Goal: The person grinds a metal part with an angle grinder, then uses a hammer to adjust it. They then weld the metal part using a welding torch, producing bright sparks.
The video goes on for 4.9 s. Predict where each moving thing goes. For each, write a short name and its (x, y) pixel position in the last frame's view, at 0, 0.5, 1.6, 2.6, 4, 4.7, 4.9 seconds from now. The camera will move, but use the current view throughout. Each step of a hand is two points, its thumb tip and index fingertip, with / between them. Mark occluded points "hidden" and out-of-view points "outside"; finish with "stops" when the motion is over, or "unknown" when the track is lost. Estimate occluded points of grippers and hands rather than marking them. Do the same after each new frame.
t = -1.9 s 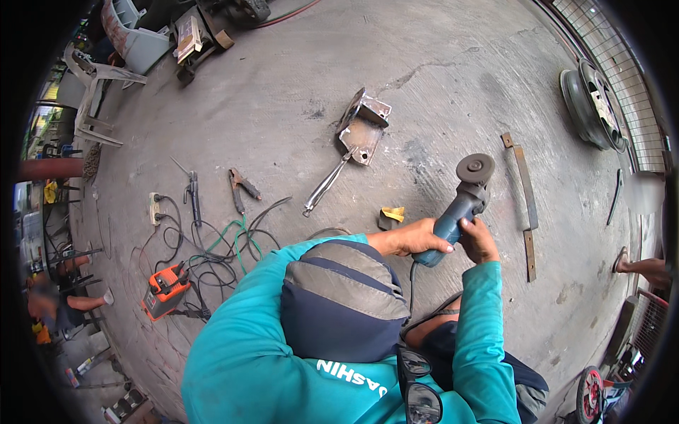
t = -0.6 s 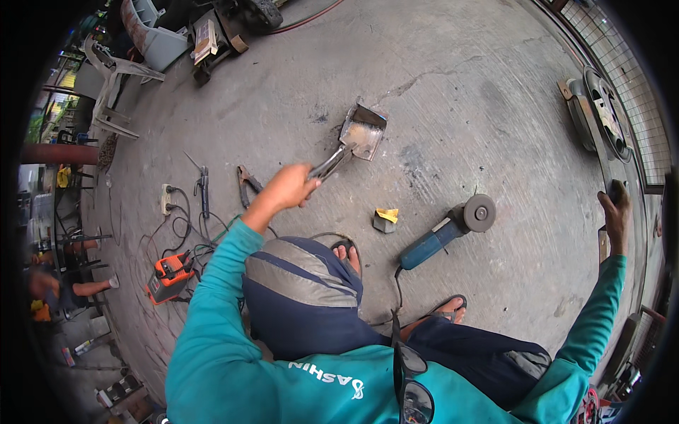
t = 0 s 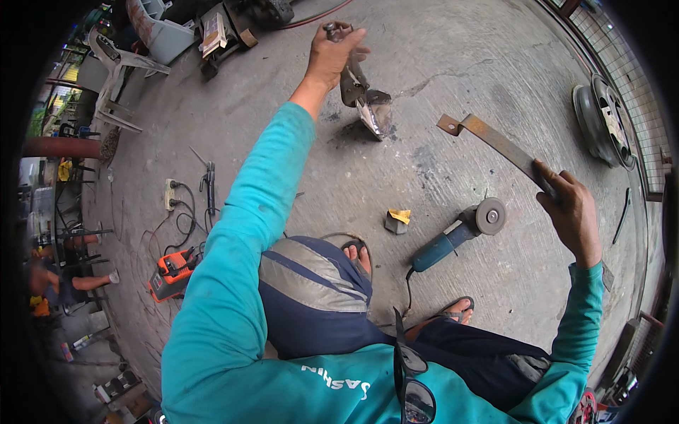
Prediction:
welded steel bracket: (375, 114) (373, 138) (371, 141) (369, 141) (378, 138) (376, 127) (375, 130)
locking pliers: (350, 70) (365, 81) (364, 89) (362, 88) (350, 96) (344, 84) (345, 85)
bent flat steel bar: (536, 172) (468, 171) (457, 157) (450, 152) (499, 144) (539, 163) (553, 174)
left hand: (362, 27)/(358, 32) (393, 45)/(384, 59) (385, 58)/(379, 73) (388, 65)/(380, 74) (362, 61)/(358, 69) (349, 36)/(345, 47) (357, 39)/(351, 50)
right hand: (545, 199)/(540, 161) (475, 186)/(465, 161) (466, 174)/(454, 151) (459, 166)/(446, 145) (475, 153)/(469, 134) (531, 166)/(533, 154) (549, 179)/(549, 168)

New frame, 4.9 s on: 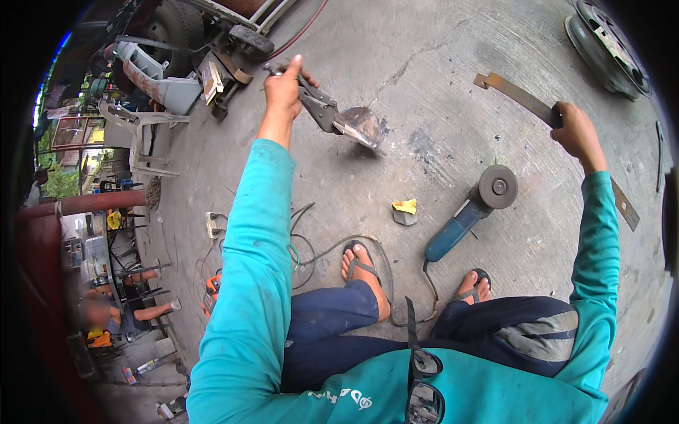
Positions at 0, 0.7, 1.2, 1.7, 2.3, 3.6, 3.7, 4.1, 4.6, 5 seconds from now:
welded steel bracket: (362, 129) (357, 164) (362, 156) (369, 154) (367, 158) (377, 152) (375, 152) (375, 153) (380, 151) (381, 151)
locking pliers: (312, 100) (338, 108) (331, 102) (350, 93) (335, 106) (326, 113) (326, 114) (327, 114) (333, 111) (333, 114)
bent flat steel bar: (560, 121) (598, 119) (528, 56) (547, 101) (583, 62) (445, 92) (436, 94) (429, 90) (430, 89) (417, 90)
left hand: (305, 56)/(306, 67) (362, 86)/(360, 85) (342, 65)/(331, 74) (375, 58)/(353, 64) (345, 61)/(327, 81) (315, 78)/(313, 83) (315, 78)/(314, 83) (315, 80)/(314, 85) stops
right hand: (560, 128)/(557, 115) (589, 114)/(587, 114) (528, 80)/(517, 72) (550, 104)/(544, 92) (604, 99)/(605, 91) (451, 69)/(433, 92) (425, 78)/(418, 98) (409, 79)/(412, 97) (411, 73)/(412, 94) (394, 82)/(398, 99)

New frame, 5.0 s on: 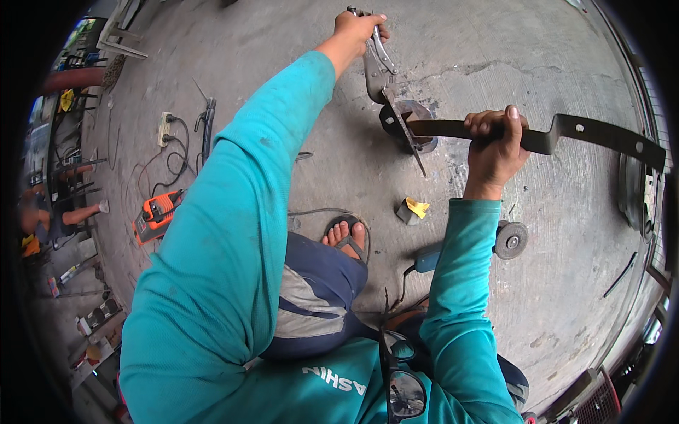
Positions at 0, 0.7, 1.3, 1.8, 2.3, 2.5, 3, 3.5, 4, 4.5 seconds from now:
welded steel bracket: (407, 128) (408, 130) (407, 132) (408, 131) (407, 131) (406, 133) (404, 132) (419, 146) (419, 145) (423, 141)
locking pliers: (376, 59) (380, 57) (380, 59) (385, 58) (380, 59) (381, 57) (372, 60) (418, 73) (417, 70) (420, 79)
bent flat steel bar: (534, 139) (544, 138) (541, 139) (544, 151) (541, 143) (536, 142) (532, 132) (542, 100) (487, 75) (442, 112)
left hand: (384, 18)/(380, 21) (393, 16)/(388, 19) (394, 15)/(387, 16) (397, 16)/(392, 18) (393, 18)/(389, 20) (396, 16)/(391, 18) (383, 18)/(377, 19) (460, 27)/(447, 24) (461, 24)/(454, 29) (468, 22)/(468, 29)
right hand: (517, 110)/(505, 126) (538, 114)/(523, 128) (532, 114)/(515, 131) (542, 127)/(526, 140) (539, 120)/(523, 133) (537, 120)/(518, 134) (529, 108)/(507, 122) (552, 85)/(507, 97) (495, 51)/(455, 78) (464, 29)/(436, 72)

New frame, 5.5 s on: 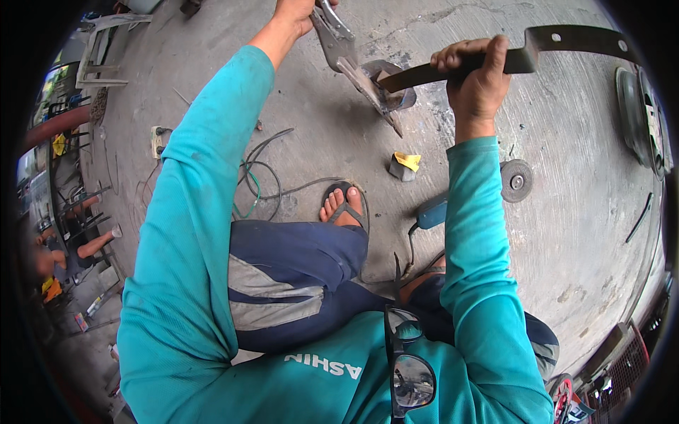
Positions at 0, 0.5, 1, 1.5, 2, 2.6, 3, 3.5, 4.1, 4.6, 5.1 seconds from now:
welded steel bracket: (382, 93) (360, 103) (310, 28) outside (315, 54) (325, 74) (344, 70) (347, 80) (329, 70) (329, 65) (324, 78)
locking pliers: (333, 32) (330, 33) (348, 86) (317, 55) outside (255, 57) (270, 41) (264, 50) (299, 16) (280, 13) (259, 76)
bent flat steel bar: (509, 61) (552, 79) (631, 214) (627, 221) (622, 237) (579, 182) (562, 176) stops
left hand: outside outside (366, 134)/(372, 129) (307, 94)/(304, 89) outside (233, 35)/(224, 37) (232, 26)/(228, 15) (247, 42)/(236, 37) outside outside (222, 99)/(214, 89)
right hand: (517, 49)/(472, 53) (571, 68)/(534, 70) (664, 230)/(646, 214) (661, 232)/(641, 217) (660, 251)/(644, 236) (575, 169)/(571, 180) (586, 141)/(590, 143) (453, 259)/(428, 205) (441, 322)/(430, 296) (462, 312)/(456, 286) (458, 311)/(444, 283)

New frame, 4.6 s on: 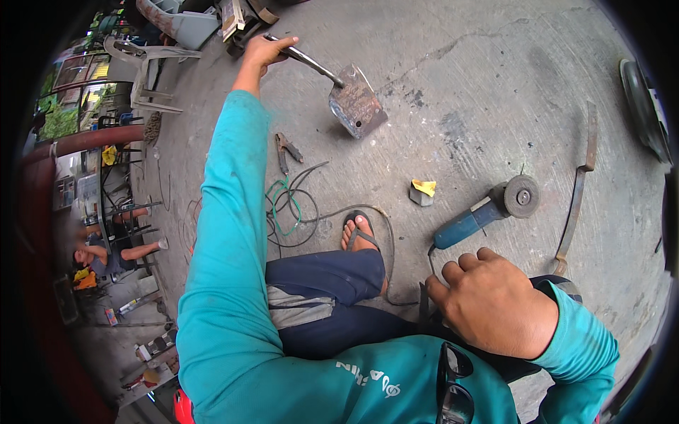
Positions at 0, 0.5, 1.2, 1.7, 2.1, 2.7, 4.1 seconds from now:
welded steel bracket: (358, 104) (350, 116) (361, 92) (364, 97) stops
locking pliers: (309, 61) (295, 116) (374, 140) (368, 163) stops
ground clamp with green cable: (285, 151) (285, 151) (285, 151) (285, 151) (285, 151) (285, 151) (352, 148)
left hand: (298, 40)/(284, 41) (267, 134)/(260, 125) (393, 169)/(374, 166) (398, 198)/(380, 196) (338, 186)/(334, 182) (241, 170)/(240, 171) (346, 162)/(354, 150)
right hand: (453, 310)/(449, 286) (449, 308)/(438, 283) (466, 326)/(454, 286) (454, 340)/(437, 301) (426, 320)/(405, 287) (390, 279)/(380, 242) (398, 177)/(413, 171)

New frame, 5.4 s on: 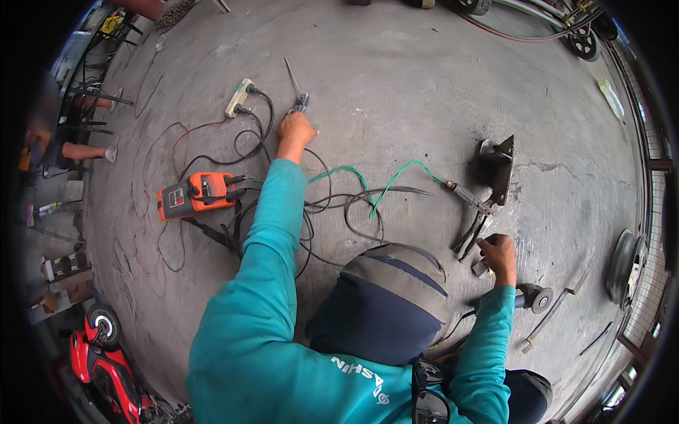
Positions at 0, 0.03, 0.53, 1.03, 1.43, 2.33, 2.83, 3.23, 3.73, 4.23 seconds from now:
black welding electrode holder: (298, 109) (296, 110) (269, 106) (493, 155) (597, 224) (616, 255) (632, 256) (630, 292) (625, 326) (614, 289)
left hand: (315, 130)/(300, 121) (312, 132)/(298, 123) (277, 122)/(270, 121) (457, 196)/(459, 153) (221, 210)/(212, 197) (159, 183)/(162, 200) (156, 180)/(154, 203) (156, 184)/(154, 207) (206, 103)/(195, 98) (444, 228)/(428, 210)
right hand: (480, 241)/(486, 246) (483, 236)/(487, 242) (485, 217)/(491, 208) (513, 141)/(486, 129) (604, 213)/(599, 202) (623, 244)/(613, 223) (640, 247)/(626, 221) (631, 285)/(627, 267) (621, 322)/(620, 305) (596, 300)/(606, 284)

